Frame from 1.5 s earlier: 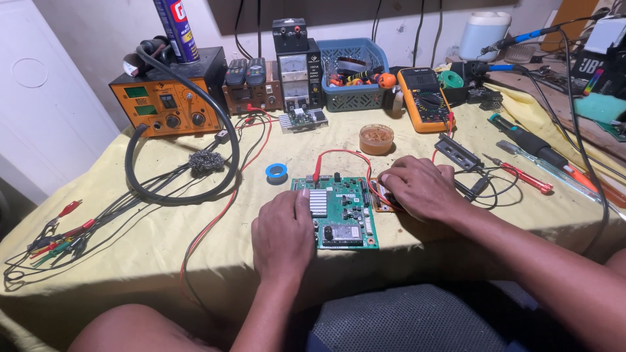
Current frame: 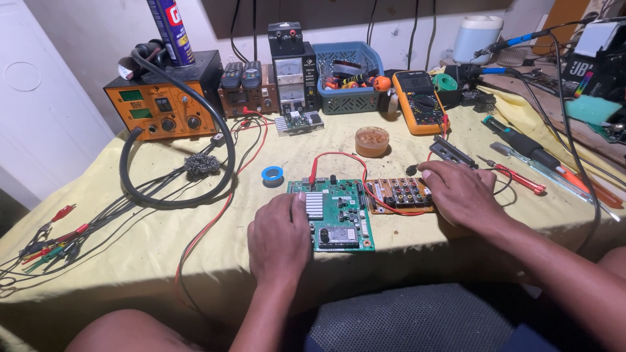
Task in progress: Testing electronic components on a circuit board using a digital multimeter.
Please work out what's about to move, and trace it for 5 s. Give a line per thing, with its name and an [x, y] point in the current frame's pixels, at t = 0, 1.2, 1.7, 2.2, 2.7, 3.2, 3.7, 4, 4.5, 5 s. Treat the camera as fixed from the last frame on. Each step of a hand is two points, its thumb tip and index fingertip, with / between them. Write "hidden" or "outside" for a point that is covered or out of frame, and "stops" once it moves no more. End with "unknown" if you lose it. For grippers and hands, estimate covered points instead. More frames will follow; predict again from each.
right hand: [428, 171]/[417, 168] [416, 177]/[404, 174] [419, 175]/[404, 172] [407, 174]/[393, 174] [401, 168]/[385, 167] [395, 169]/[379, 167] [390, 172]/[374, 173] [383, 167]/[367, 165] [407, 157]/[389, 153] [448, 158]/[428, 173]

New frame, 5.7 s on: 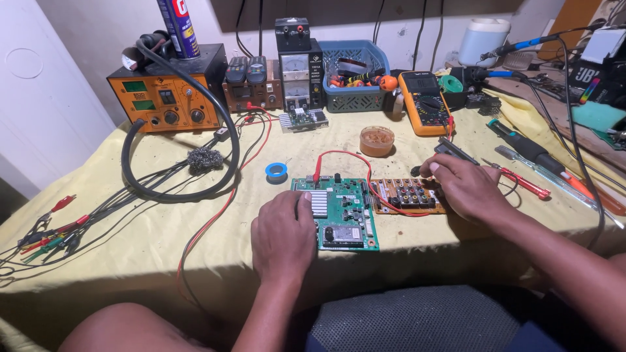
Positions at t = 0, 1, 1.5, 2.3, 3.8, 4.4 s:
right hand: [434, 165]/[417, 166] [403, 166]/[390, 169] [392, 166]/[377, 170] [447, 159]/[429, 176] [389, 167]/[374, 172] [456, 172]/[431, 164]

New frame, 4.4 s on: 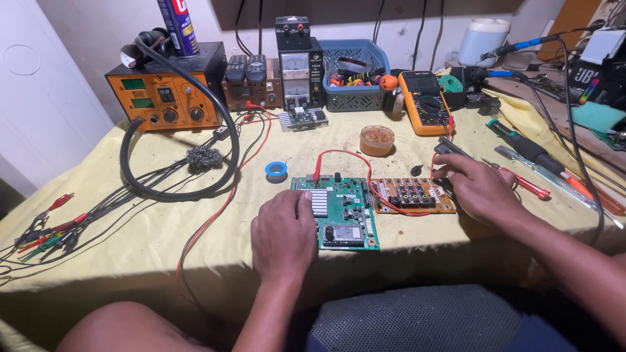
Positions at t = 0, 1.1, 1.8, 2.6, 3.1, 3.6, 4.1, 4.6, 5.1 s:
right hand: [457, 172]/[432, 163] [417, 163]/[398, 158] [399, 169]/[378, 166] [451, 175]/[431, 180] [433, 178]/[419, 179] [414, 174]/[404, 175] [400, 171]/[389, 172] [452, 162]/[432, 169] [452, 175]/[432, 180]

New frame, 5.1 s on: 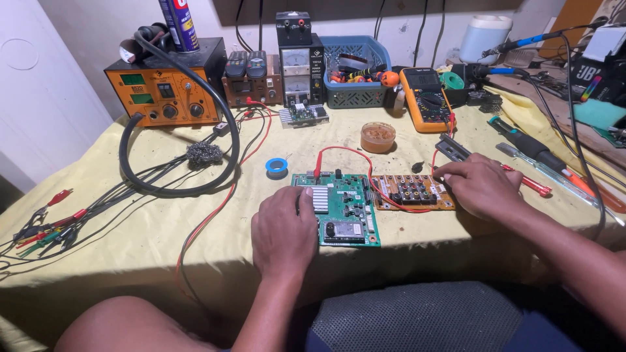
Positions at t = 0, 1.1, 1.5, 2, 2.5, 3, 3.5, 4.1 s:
left hand: [306, 193]/[307, 195] [304, 188]/[303, 196] [304, 188]/[303, 195] [304, 188]/[303, 195] [315, 197]/[308, 192] [357, 215]/[345, 199] [360, 226]/[351, 210] [360, 226]/[351, 210]
right hand: [453, 172]/[433, 177] [415, 170]/[403, 172] [403, 176]/[394, 178] [405, 170]/[392, 168] [418, 201]/[412, 182] [417, 209]/[412, 182] stops

